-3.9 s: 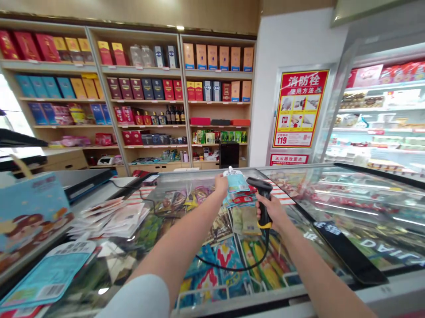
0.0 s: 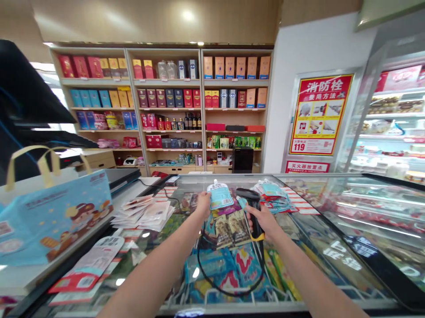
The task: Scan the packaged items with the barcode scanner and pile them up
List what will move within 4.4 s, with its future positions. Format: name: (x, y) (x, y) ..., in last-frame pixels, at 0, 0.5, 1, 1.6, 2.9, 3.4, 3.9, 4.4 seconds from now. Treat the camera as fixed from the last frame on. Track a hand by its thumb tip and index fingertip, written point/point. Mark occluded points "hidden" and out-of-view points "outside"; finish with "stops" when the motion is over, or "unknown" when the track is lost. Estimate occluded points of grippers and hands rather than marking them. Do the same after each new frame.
black and yellow barcode scanner: (254, 210) (289, 208) (288, 211) (224, 219) (203, 237) (202, 238) (209, 229) (275, 202)
light blue spouted pouch: (220, 196) hidden hidden (269, 191) (269, 191) (269, 191) (269, 191) hidden
red and white spouted pouch: (90, 265) (90, 265) (90, 265) (84, 285) (157, 220) (159, 220) (172, 213) hidden
right hand: (243, 206)/(249, 211) (280, 202)/(283, 207) (277, 206)/(281, 211) (212, 218)/(220, 224) (191, 240)/(200, 242) (191, 242)/(200, 245) (199, 227)/(207, 234) (264, 200)/(269, 205)

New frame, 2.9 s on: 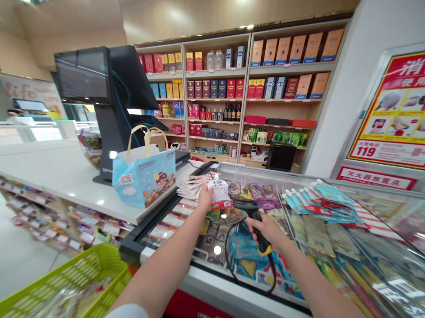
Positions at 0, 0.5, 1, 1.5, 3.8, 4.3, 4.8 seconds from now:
black and yellow barcode scanner: (254, 220) (254, 221) (260, 214) (342, 207) (276, 211) (271, 214) (262, 208)
red and white spouted pouch: (220, 194) (220, 196) (228, 192) hidden (329, 191) stops
flat white packet: hidden hidden hidden (221, 188) hidden (216, 196) (213, 179)
right hand: (244, 219)/(250, 223) (244, 221)/(250, 226) (251, 210)/(257, 219) (327, 201)/(332, 207) (263, 209)/(271, 216) (259, 211)/(265, 217) (252, 204)/(257, 211)

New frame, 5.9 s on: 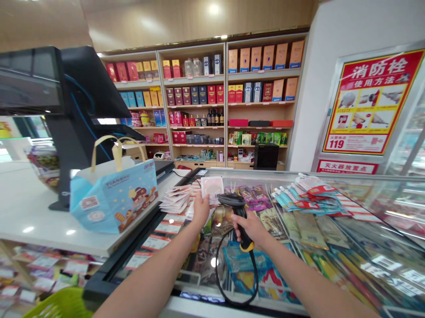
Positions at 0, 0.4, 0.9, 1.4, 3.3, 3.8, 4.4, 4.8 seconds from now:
black and yellow barcode scanner: (240, 216) (242, 215) (303, 218) (405, 251) (251, 222) (250, 222) (303, 220) (379, 235)
flat white packet: (212, 190) (213, 190) (273, 198) (348, 220) (354, 230) (354, 230) (354, 230) hidden
flat white packet: (204, 209) (204, 209) (204, 209) (204, 209) (218, 194) (218, 194) (266, 203) (300, 213)
left hand: (210, 194)/(207, 192) (211, 194)/(209, 192) (272, 201)/(270, 198) (350, 223)/(344, 214) (215, 191)/(214, 189) (215, 193)/(214, 190) (261, 203)/(259, 197) unknown
right hand: (230, 215)/(234, 218) (231, 214)/(235, 215) (290, 212)/(295, 219) (380, 236)/(388, 247) (240, 223)/(247, 228) (239, 223)/(245, 225) (290, 213)/(296, 221) (357, 224)/(366, 233)

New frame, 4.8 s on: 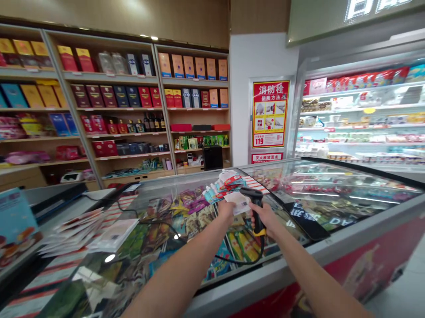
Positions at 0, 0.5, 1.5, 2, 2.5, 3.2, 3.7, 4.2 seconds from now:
black and yellow barcode scanner: (256, 208) (262, 208) (176, 219) (175, 223) (169, 231) (171, 230) (213, 216) (258, 207)
flat white packet: (215, 207) (245, 206) (247, 209) (247, 209) (247, 209) (247, 209) (247, 209) hidden
flat white packet: (114, 235) (114, 235) (115, 238) (112, 231) (119, 224) (128, 215) (174, 215) (239, 201)
right hand: (245, 204)/(252, 208) (251, 203)/(258, 207) (164, 220)/(173, 221) (162, 225)/(172, 227) (156, 234)/(165, 236) (158, 232)/(167, 236) (203, 213)/(210, 218) (247, 201)/(254, 207)

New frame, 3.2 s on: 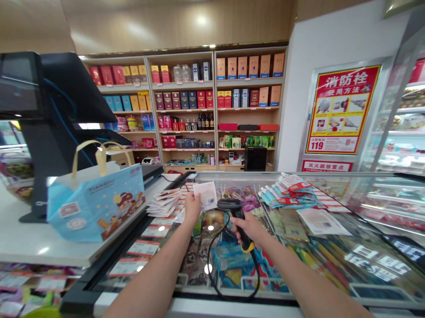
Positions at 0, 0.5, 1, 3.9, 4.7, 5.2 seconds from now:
black and yellow barcode scanner: (238, 219) (284, 218) (347, 222) (243, 217) (345, 227) (342, 228)
flat white packet: (205, 195) (246, 206) (318, 210) (318, 220) hidden hidden
flat white packet: hidden (190, 212) (190, 212) (206, 205) (308, 212) (313, 218)
left hand: (198, 194)/(198, 196) (236, 201)/(235, 199) (298, 206)/(295, 201) (202, 200)/(201, 197) (295, 207)/(291, 198) (288, 206)/(286, 199)
right hand: (229, 218)/(234, 224) (272, 211)/(279, 219) (330, 212)/(339, 221) (232, 215)/(239, 224) (326, 217)/(337, 223) (324, 219)/(333, 226)

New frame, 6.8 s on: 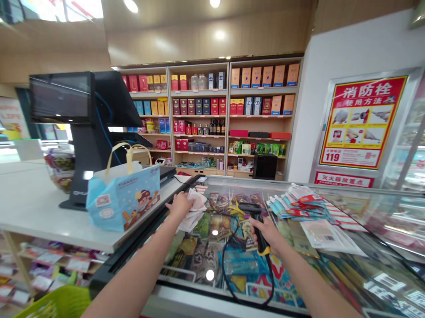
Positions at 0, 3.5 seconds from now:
black and yellow barcode scanner: (256, 223) (334, 234)
flat white packet: (195, 201) (310, 229)
left hand: (193, 199)/(191, 199) (299, 214)/(294, 214)
right hand: (247, 219)/(253, 225) (316, 225)/(326, 232)

